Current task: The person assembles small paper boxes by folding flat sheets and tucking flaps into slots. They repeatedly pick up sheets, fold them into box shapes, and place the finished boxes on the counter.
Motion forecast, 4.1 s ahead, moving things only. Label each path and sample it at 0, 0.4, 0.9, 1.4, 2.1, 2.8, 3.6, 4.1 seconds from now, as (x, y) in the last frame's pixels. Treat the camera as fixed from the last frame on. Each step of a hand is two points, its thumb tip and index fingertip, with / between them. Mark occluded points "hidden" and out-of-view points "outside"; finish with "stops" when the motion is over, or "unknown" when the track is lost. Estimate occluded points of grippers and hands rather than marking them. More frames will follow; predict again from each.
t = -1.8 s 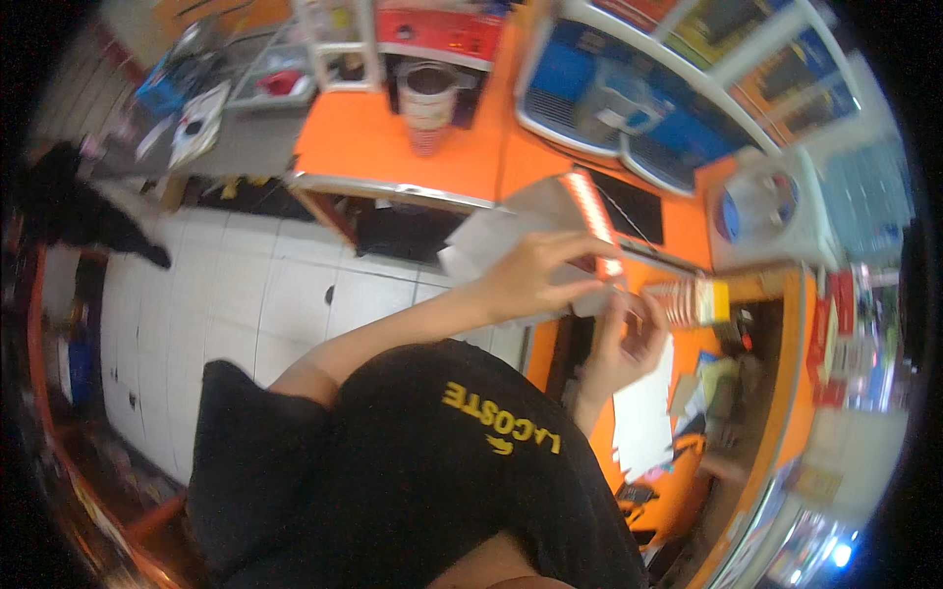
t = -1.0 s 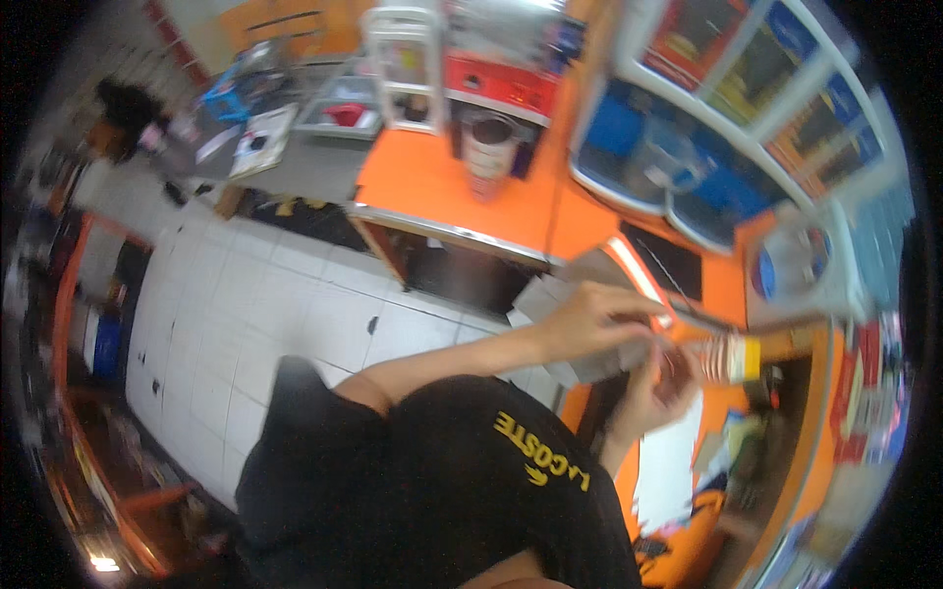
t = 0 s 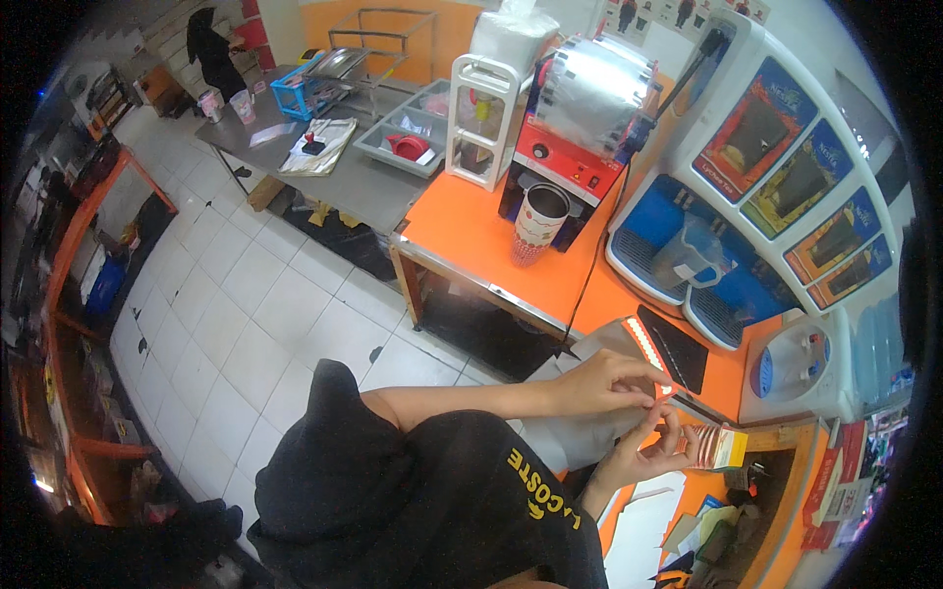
printed paper food box: (626, 361) (645, 359) (635, 354) (631, 383) (637, 506) outside outside outside
left hand: (648, 405)/(668, 379) (652, 358)/(647, 329) (630, 410)/(636, 389) (623, 420)/(631, 400) (608, 516)/(622, 509) outside outside outside
right hand: (650, 411)/(656, 410) (631, 407)/(666, 402) (633, 438)/(645, 429) (644, 457)/(651, 455) (616, 557)/(620, 558) outside outside outside

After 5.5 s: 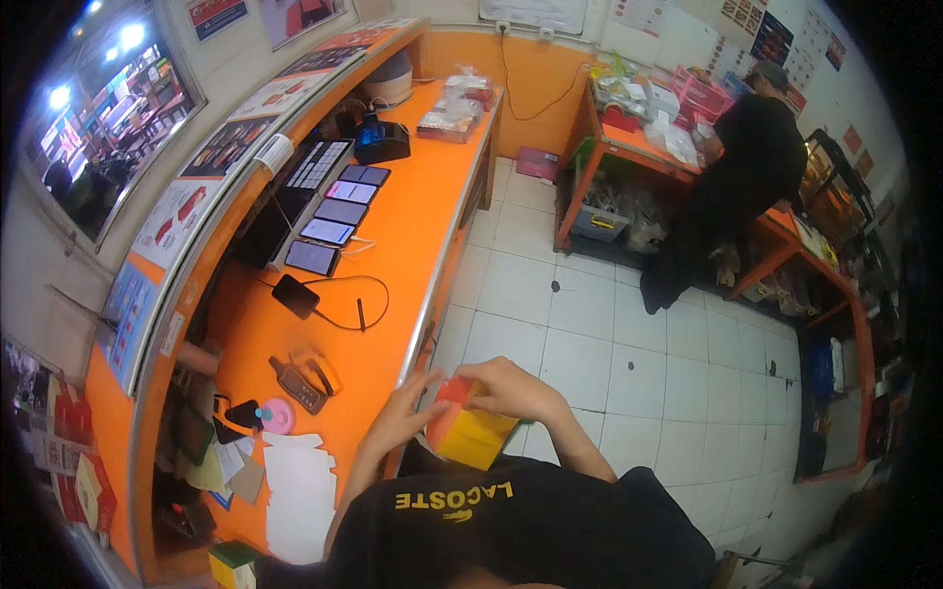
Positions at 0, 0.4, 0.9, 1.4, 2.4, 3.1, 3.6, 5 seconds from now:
printed paper food box: (469, 427) (456, 395) (485, 390) (501, 326) (473, 164) (400, 149) (422, 138) (378, 113)
blue box in a clear plastic bag with receipt: (458, 107) (458, 107) (458, 107) (458, 107) (458, 107) (458, 107) (458, 107) (420, 88)
left hand: (447, 405)/(435, 361) (428, 369)/(441, 366) (490, 363)/(489, 351) (514, 334)/(512, 326) (488, 174)/(485, 172) (418, 151)/(410, 152) (439, 138)/(432, 141) (435, 115)/(399, 126)
right hand: (463, 403)/(460, 384) (453, 387)/(453, 363) (519, 356)/(520, 353) (525, 325)/(526, 323) (499, 177)/(498, 164) (449, 114)/(442, 111) (460, 125)/(449, 115) (459, 93)/(455, 95)

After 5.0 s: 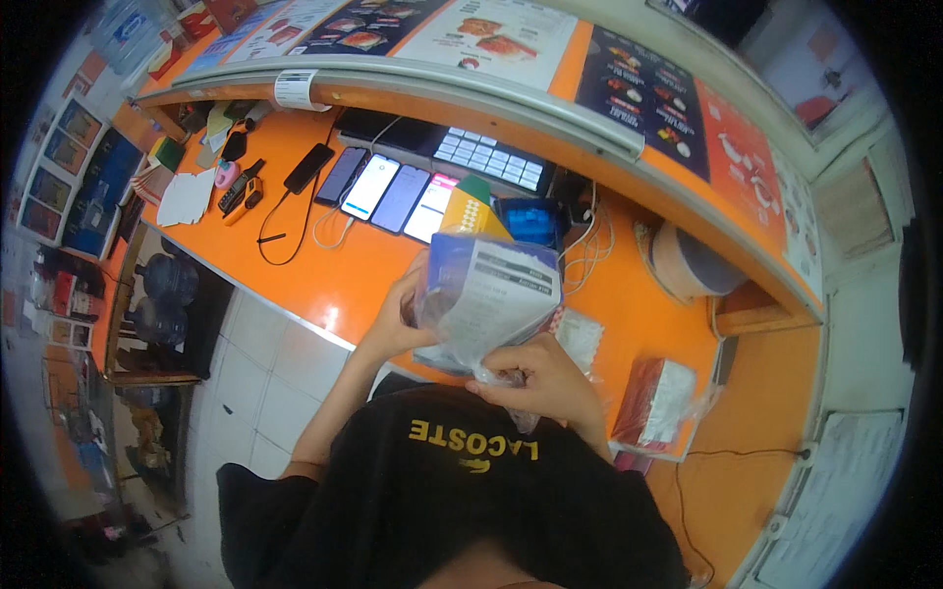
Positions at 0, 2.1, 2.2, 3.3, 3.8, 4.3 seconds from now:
printed paper food box: (469, 218) (418, 282) (416, 286) (172, 337) (141, 375) (120, 329)
blue box in a clear plastic bag with receipt: (491, 299) (497, 298) (499, 274) hidden hidden hidden
left hand: (455, 333)/(449, 264) (411, 289)/(422, 280) (400, 283)/(411, 275) (213, 366)/(207, 348) (163, 350)/(138, 348) (125, 331)/(115, 325)
right hand: (476, 391)/(488, 381) (561, 260)/(550, 277) (583, 218)/(565, 232) (196, 293)/(208, 267) (153, 319)/(145, 327) (124, 303)/(118, 309)

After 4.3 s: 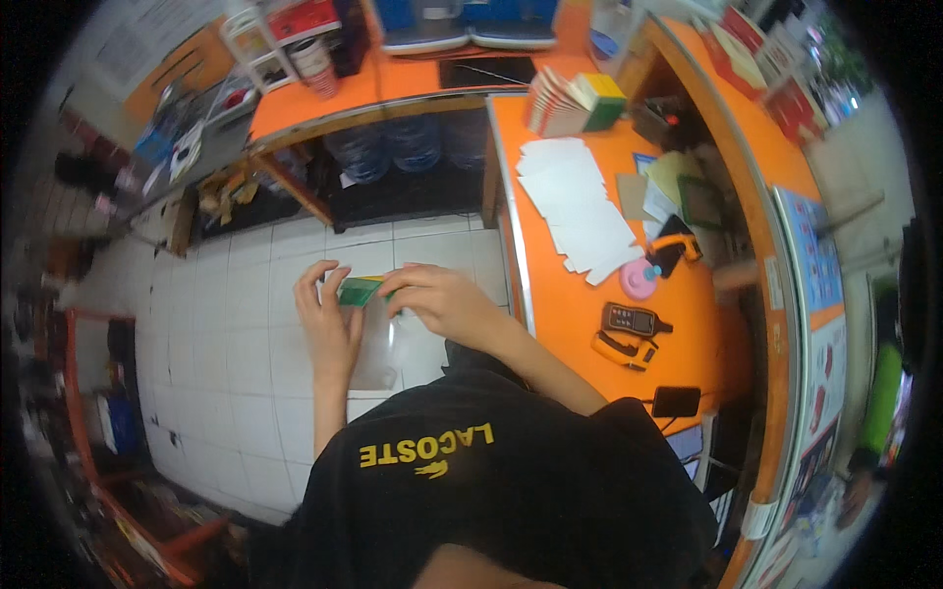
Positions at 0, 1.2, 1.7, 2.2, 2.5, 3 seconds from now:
printed paper food box: (368, 312) (408, 264) (382, 222) (380, 205) (405, 216) (372, 147)
left hand: (365, 300)/(359, 278) (375, 249)/(369, 218) (358, 221)/(351, 216) (358, 223)/(347, 218) (375, 221)/(369, 195) (409, 206)/(361, 166)
right hand: (417, 301)/(399, 297) (412, 215)/(417, 211) (385, 217)/(381, 212) (386, 214)/(386, 209) (395, 202)/(397, 199) (387, 183)/(381, 169)

